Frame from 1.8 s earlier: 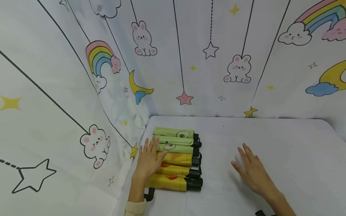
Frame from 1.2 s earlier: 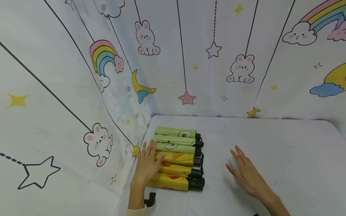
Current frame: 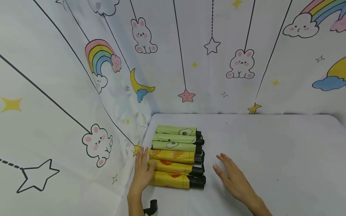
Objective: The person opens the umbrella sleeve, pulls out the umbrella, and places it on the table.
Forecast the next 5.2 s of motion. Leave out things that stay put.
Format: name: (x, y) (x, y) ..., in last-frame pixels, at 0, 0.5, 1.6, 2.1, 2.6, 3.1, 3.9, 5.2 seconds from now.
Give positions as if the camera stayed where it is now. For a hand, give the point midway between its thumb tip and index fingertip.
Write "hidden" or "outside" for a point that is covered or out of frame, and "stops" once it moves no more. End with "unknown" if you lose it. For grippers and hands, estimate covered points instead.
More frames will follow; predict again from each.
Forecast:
left hand: (152, 156) (148, 161) (144, 168) (143, 170) (142, 171) stops
right hand: (217, 161) (211, 168) (205, 179) (201, 183) (200, 185) (200, 183) (200, 184) (212, 182)

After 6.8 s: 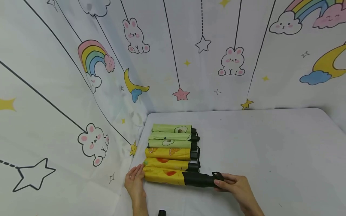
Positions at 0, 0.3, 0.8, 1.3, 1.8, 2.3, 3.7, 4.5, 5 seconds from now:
black folded umbrella with yellow tip: (201, 180) (202, 180) (203, 179) (205, 179) (208, 179) (211, 178) (215, 179) (220, 179) (223, 179)
right hand: (217, 179) (219, 178) (224, 178) (229, 177) (235, 178) (238, 178) (244, 179) (251, 180) (255, 180)

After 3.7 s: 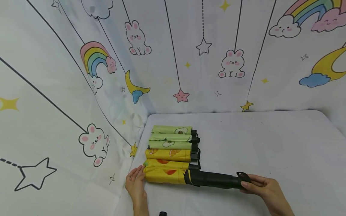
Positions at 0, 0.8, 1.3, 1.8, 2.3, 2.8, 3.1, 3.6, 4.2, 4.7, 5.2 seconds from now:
black folded umbrella with yellow tip: (215, 180) (220, 180) (223, 180) (228, 182) (229, 184) stops
left hand: (140, 170) (139, 171) (138, 171) (139, 171) (139, 172) (139, 172) (139, 172) (139, 172) (138, 172) (136, 168) (136, 164)
right hand: (244, 180) (251, 181) (256, 182) (261, 184) (261, 185) (264, 187) (263, 186) (263, 184) (262, 177) (252, 166) (235, 162)

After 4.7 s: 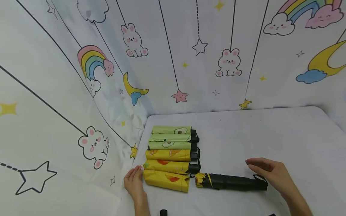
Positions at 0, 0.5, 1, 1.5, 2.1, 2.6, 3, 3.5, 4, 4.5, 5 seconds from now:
left hand: (137, 169) (136, 165) (139, 163) (140, 162) (141, 163) (141, 163) stops
right hand: (251, 164) (234, 160) (220, 157) (213, 158) (204, 162) (198, 166) (197, 169) (195, 170) (194, 168) (193, 167) (192, 165)

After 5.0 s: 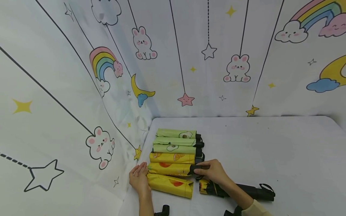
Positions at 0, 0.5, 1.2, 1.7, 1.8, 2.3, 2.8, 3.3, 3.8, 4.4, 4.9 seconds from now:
black folded umbrella with yellow tip: (198, 170) (198, 170) (198, 169) (199, 169) (199, 169) (201, 169) (203, 170) (205, 170) (207, 170) (210, 171) (212, 171)
right hand: (196, 170) (196, 169) (200, 167) (202, 166) (203, 166) (206, 166) (210, 167) (214, 167) (219, 167) (224, 168) (228, 168)

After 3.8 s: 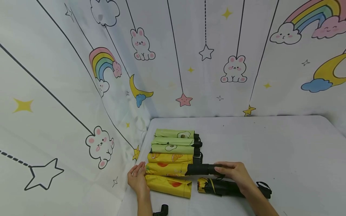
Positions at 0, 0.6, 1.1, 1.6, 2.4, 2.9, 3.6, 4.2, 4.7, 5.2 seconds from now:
black folded umbrella with yellow tip: (205, 169) (208, 169) (210, 170) (211, 170) (215, 169) (217, 169) (221, 169) (226, 169) (229, 171) (232, 174)
right hand: (217, 166) (222, 166) (225, 167) (229, 167) (237, 168) (241, 167) (248, 168) (256, 169) (259, 171) (261, 174)

